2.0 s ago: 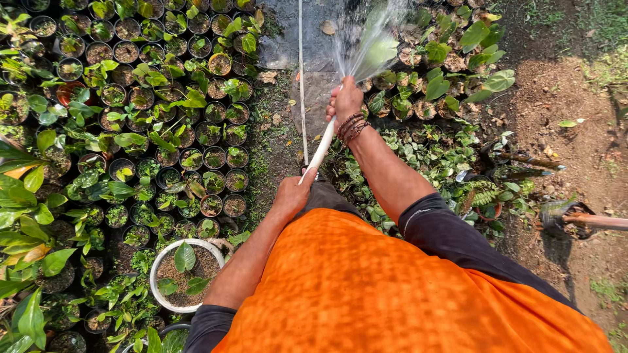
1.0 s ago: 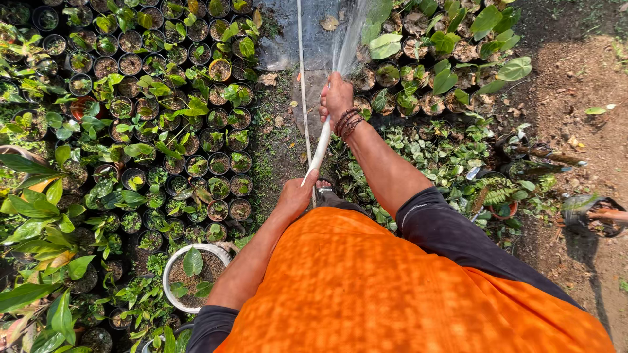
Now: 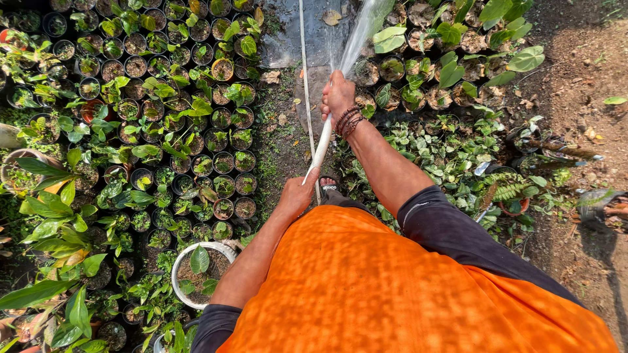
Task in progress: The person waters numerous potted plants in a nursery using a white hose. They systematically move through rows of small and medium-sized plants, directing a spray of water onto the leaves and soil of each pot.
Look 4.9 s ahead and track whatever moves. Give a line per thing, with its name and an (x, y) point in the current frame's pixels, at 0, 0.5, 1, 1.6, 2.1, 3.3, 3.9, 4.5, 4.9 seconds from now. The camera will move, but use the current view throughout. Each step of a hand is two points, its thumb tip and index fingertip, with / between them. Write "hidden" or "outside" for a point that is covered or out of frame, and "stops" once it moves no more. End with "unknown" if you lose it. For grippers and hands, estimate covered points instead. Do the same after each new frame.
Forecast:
white garden hose: (323, 143) (324, 150) (333, 160) (347, 168) (351, 180) (309, 191) (304, 187) (305, 186) (312, 178)
left hand: (315, 169)/(309, 196) (314, 175)/(307, 202) (319, 183)/(312, 207) (330, 190)/(330, 204) (333, 196)/(318, 216) (293, 216)/(286, 236) (290, 215)/(286, 234) (293, 215)/(292, 233) (301, 208)/(301, 222)
right hand: (334, 75)/(329, 90) (343, 85)/(335, 100) (363, 102)/(353, 113) (386, 115)/(375, 124) (398, 131)/(383, 140) (331, 134)/(324, 145) (320, 122)/(314, 137) (315, 120)/(310, 135) (327, 105)/(325, 122)

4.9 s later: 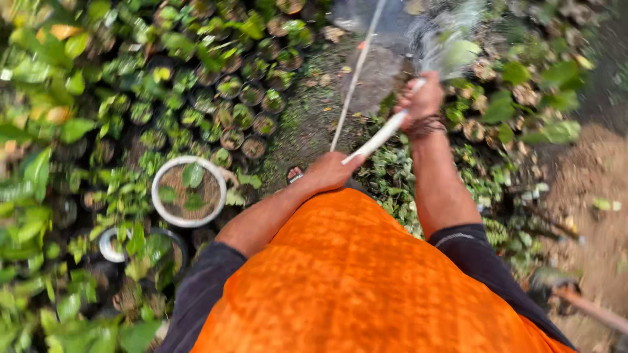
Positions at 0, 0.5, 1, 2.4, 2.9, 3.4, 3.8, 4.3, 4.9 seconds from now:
white garden hose: (381, 135) (398, 119) (407, 114) (502, 100) (476, 118) (451, 116) (428, 134) (411, 166) (398, 156)
left hand: (363, 158)/(348, 172) (376, 144)/(357, 166) (389, 136)/(367, 156) (482, 111)/(448, 126) (455, 120)/(421, 131) (426, 122)/(395, 135) (406, 134)/(375, 144) (393, 160)/(370, 162) (381, 158)/(351, 160)
right hand: (429, 71)/(419, 86) (448, 54)/(436, 67) (457, 50)/(444, 64) (573, 53)/(556, 61) (546, 98)/(532, 99) (529, 86)/(511, 91) (497, 114)/(483, 116) (471, 155)/(461, 156) (439, 129)/(432, 134)

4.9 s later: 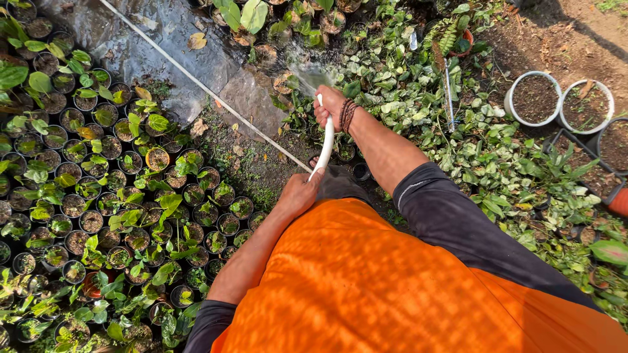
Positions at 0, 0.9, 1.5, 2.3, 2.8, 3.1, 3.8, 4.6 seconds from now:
white garden hose: (327, 146) (347, 136) (350, 138) (350, 143) (370, 153) (377, 159) (377, 154) (329, 128)
left hand: (322, 170)/(314, 193) (330, 159)/(321, 165) (332, 157)/(319, 159) (333, 160)/(323, 173) (348, 167)/(335, 177) (356, 170)/(344, 178) (356, 166)/(341, 176) (328, 157)/(320, 166)
right hand: (316, 94)/(319, 104) (382, 76)/(372, 88) (388, 83)/(377, 92) (396, 89)/(383, 97) (431, 117)/(412, 123) (444, 126)/(425, 131) (443, 119)/(426, 123) (331, 57)/(329, 72)

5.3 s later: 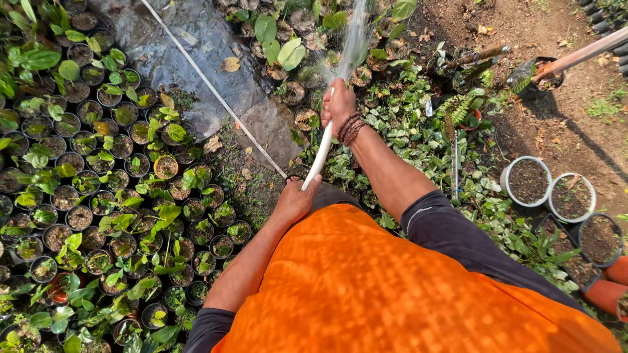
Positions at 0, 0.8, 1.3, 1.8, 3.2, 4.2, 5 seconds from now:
white garden hose: (323, 151) (273, 18) outside outside outside outside outside
left hand: (318, 177)/(310, 198) (272, 43)/(267, 73) outside/(198, 8) outside outside outside outside
right hand: (334, 83)/(330, 97) outside outside outside outside outside outside

